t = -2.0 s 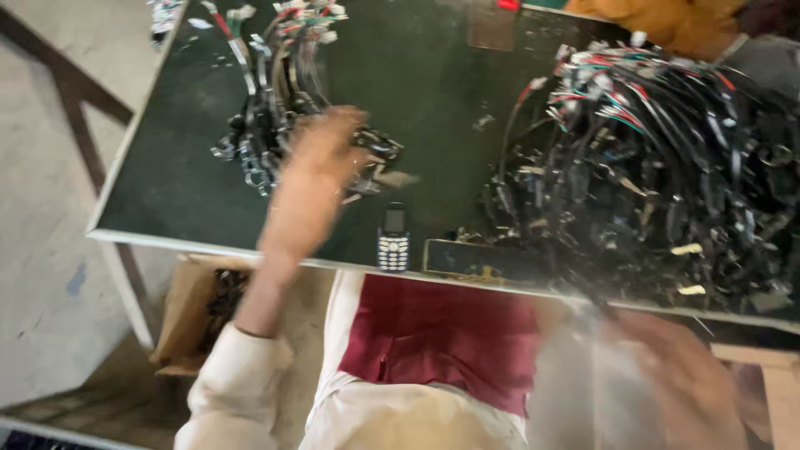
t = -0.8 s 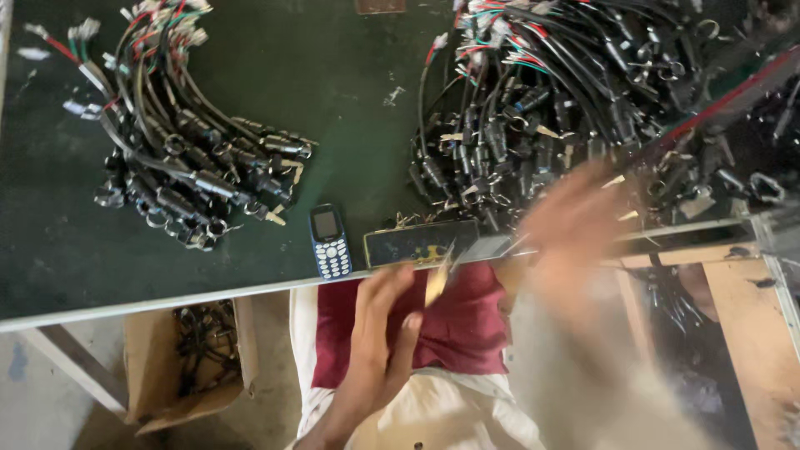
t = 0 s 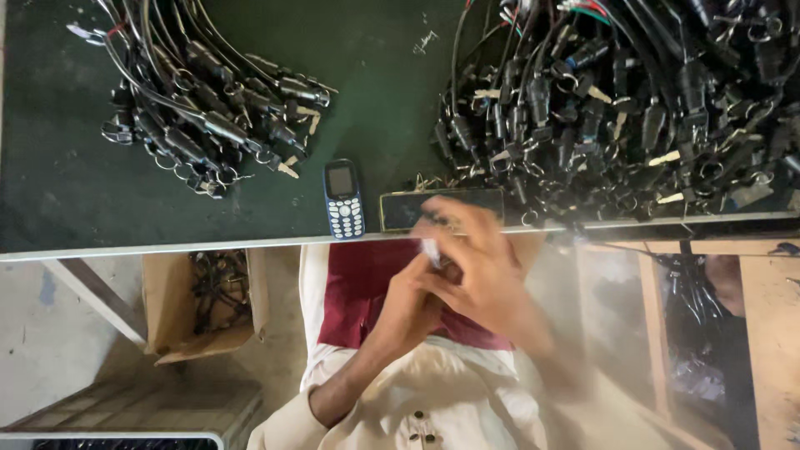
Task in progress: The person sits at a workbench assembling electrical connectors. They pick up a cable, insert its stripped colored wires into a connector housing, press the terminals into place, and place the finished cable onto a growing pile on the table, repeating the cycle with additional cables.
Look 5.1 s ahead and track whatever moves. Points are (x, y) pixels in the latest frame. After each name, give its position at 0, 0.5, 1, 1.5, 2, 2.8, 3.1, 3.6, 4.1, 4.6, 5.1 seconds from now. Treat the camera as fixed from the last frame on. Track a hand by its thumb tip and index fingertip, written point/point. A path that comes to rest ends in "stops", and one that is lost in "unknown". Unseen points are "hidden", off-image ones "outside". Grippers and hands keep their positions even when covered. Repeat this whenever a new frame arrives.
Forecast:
black ignition switch cable with keys: (429, 265) (433, 266) (439, 280) (444, 283) (447, 288) (440, 290) (446, 294) (446, 297) (447, 301) (448, 300) (444, 289)
left hand: (441, 276)/(455, 262) (431, 265)/(433, 249) (448, 274)/(454, 274) (439, 271)/(453, 269) (437, 273)/(454, 266) (444, 284)/(445, 289) (445, 289)/(447, 296) (440, 294)/(448, 286) (450, 291)/(452, 288) (449, 292)/(453, 284) (445, 263)/(448, 269)
right hand: (426, 264)/(427, 234) (486, 250)/(472, 247) (461, 253)/(453, 249) (463, 251)/(449, 257) (449, 257)/(449, 242) (447, 268)/(439, 266) (450, 275)/(446, 273) (449, 275)/(450, 276) (464, 280)/(462, 280) (467, 282)/(465, 285) (492, 275)/(483, 259)

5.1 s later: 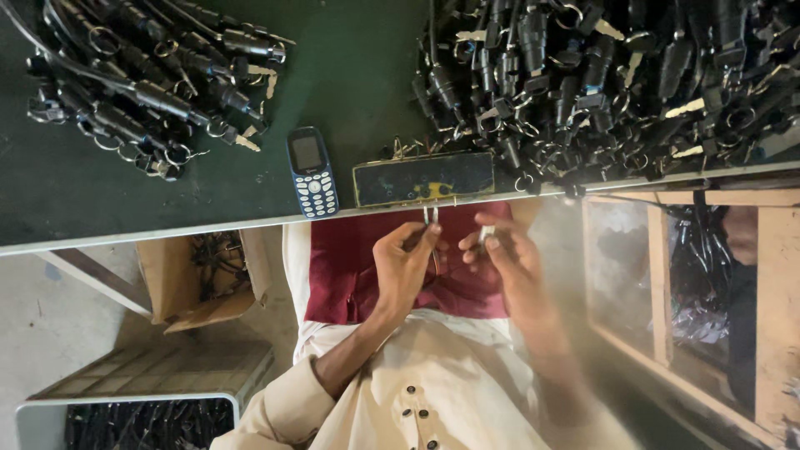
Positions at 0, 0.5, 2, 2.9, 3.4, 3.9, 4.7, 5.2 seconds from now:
black ignition switch cable with keys: (435, 256) (437, 248) (433, 255) (428, 250) (426, 257) (425, 252) (414, 241) (422, 248)
left hand: (436, 228)/(440, 233) (434, 218)/(437, 221) (421, 222)/(420, 225) (416, 216)/(415, 224) (412, 215)/(405, 233) (413, 206)/(416, 217) (454, 287)/(473, 261) (481, 292)/(481, 255)
right hand: (486, 240)/(476, 223) (477, 229)/(470, 227) (441, 218)/(436, 218) (439, 216)/(432, 217) (454, 214)/(439, 224) (413, 244)/(402, 229) (506, 281)/(501, 271) (628, 282)/(647, 241)

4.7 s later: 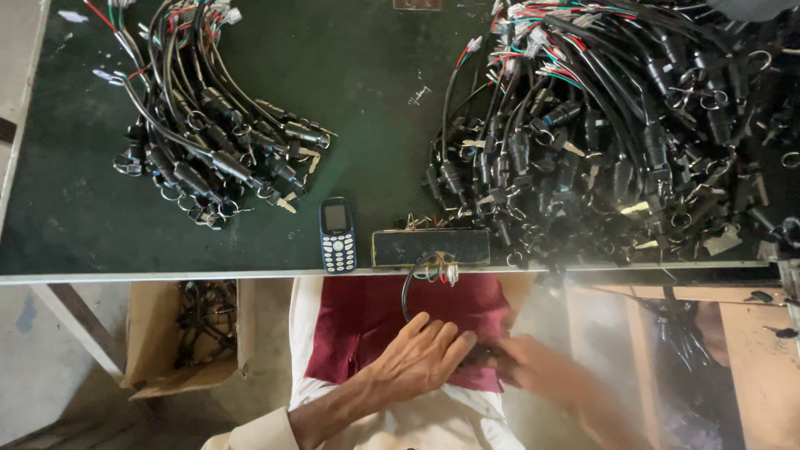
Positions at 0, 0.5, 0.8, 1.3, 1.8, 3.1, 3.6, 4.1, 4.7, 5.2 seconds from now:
black ignition switch cable with keys: (412, 312) (424, 315) (424, 315) (426, 317) (413, 422) hidden hidden hidden hidden hidden
black ignition switch cable with keys: hidden hidden hidden hidden hidden hidden hidden (684, 168) (366, 255) (408, 309)
left hand: (450, 358)/(467, 333) (475, 361)/(476, 324) (462, 351)/(455, 315) (450, 348)/(451, 312) (392, 419)/(425, 402) (340, 303)/(349, 250) (373, 318)/(372, 262) (393, 348)/(382, 285) (387, 258)/(398, 239) (411, 309)/(420, 323)
right hand: (497, 360)/(492, 350) (604, 352)/(614, 314) (499, 313)/(511, 286) (483, 311)/(478, 301) (642, 340)/(657, 282) unknown

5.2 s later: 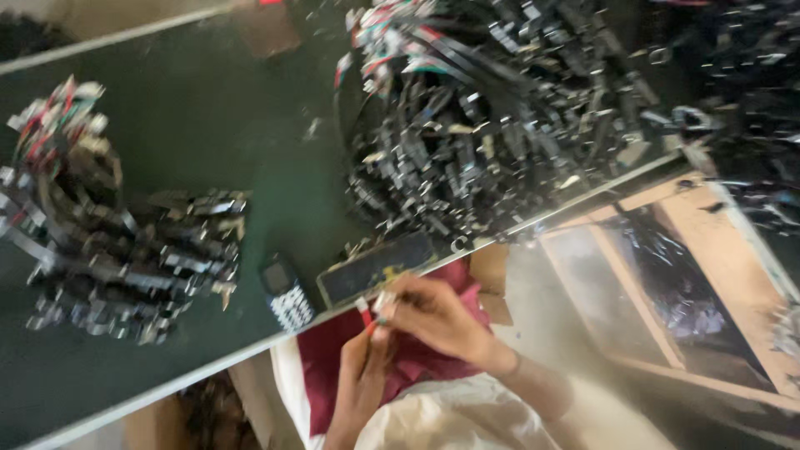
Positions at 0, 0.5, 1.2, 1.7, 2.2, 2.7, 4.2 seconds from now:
black ignition switch cable with keys: (375, 330) (391, 334) (391, 346) (366, 332) (385, 327) (384, 337) (387, 338)
left hand: (380, 328)/(395, 336) (404, 326)/(416, 326) (403, 342)/(406, 353) (353, 314)/(382, 293) (390, 321)/(396, 318) (389, 327)/(396, 329) (394, 329)/(401, 337)
right hand: (388, 305)/(381, 305) (415, 289)/(406, 266) (411, 309)/(408, 317) (402, 277)/(394, 287) (389, 299)/(372, 303) (386, 314)/(378, 318) (400, 314)/(398, 317)

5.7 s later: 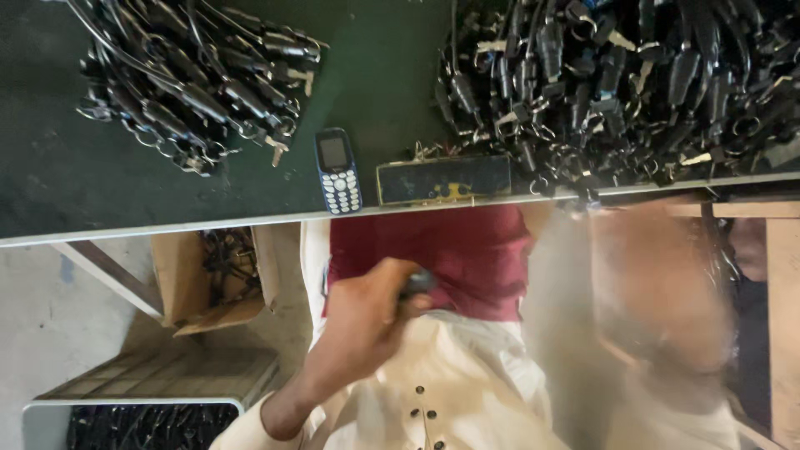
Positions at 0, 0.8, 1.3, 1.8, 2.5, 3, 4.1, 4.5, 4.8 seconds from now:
black ignition switch cable with keys: (398, 288) (423, 283) (436, 283) (222, 305) (200, 144) (188, 57) stops
black ignition switch cable with keys: hidden hidden hidden hidden outside (420, 224) (450, 261) (451, 267) (452, 269)
left hand: (433, 297)/(421, 273) (459, 304)/(438, 278) (462, 304)/(461, 260) (334, 320)/(338, 263) (388, 244)/(397, 215) (425, 206)/(449, 196) (458, 251)/(457, 268) (459, 256)/(459, 265) (460, 260)/(458, 269)
right hand: (608, 234)/(602, 237) (491, 260)/(486, 233) (481, 265)/(477, 243) (649, 225)/(625, 225) outside (464, 231)/(443, 213) (459, 232)/(444, 218) (455, 243)/(448, 237) (459, 244)/(456, 248)

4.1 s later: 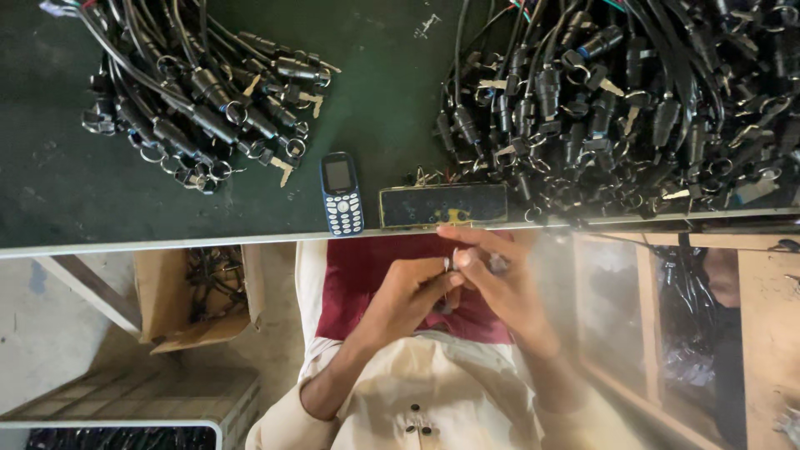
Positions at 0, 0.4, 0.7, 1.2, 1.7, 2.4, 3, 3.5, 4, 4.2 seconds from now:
black ignition switch cable with keys: (448, 285) (448, 291) (449, 292) (447, 294) (450, 286) (446, 299) (441, 289) (270, 346) (236, 322) (381, 317)
left hand: (455, 275)/(453, 292) (457, 280)/(456, 289) (457, 284)/(455, 293) (454, 284)/(452, 296) (456, 279)/(457, 295) (454, 287)/(453, 302) (447, 279)/(450, 303) (166, 306)/(175, 324) outside (268, 364)/(199, 336)
right hand: (457, 257)/(443, 243) (452, 267)/(445, 261) (456, 268)/(452, 272) (463, 266)/(453, 268) (496, 273)/(463, 253) (467, 276)/(462, 273) (462, 304)/(454, 278) (401, 364)/(388, 294) (388, 316)/(380, 297) (432, 310)/(419, 294)

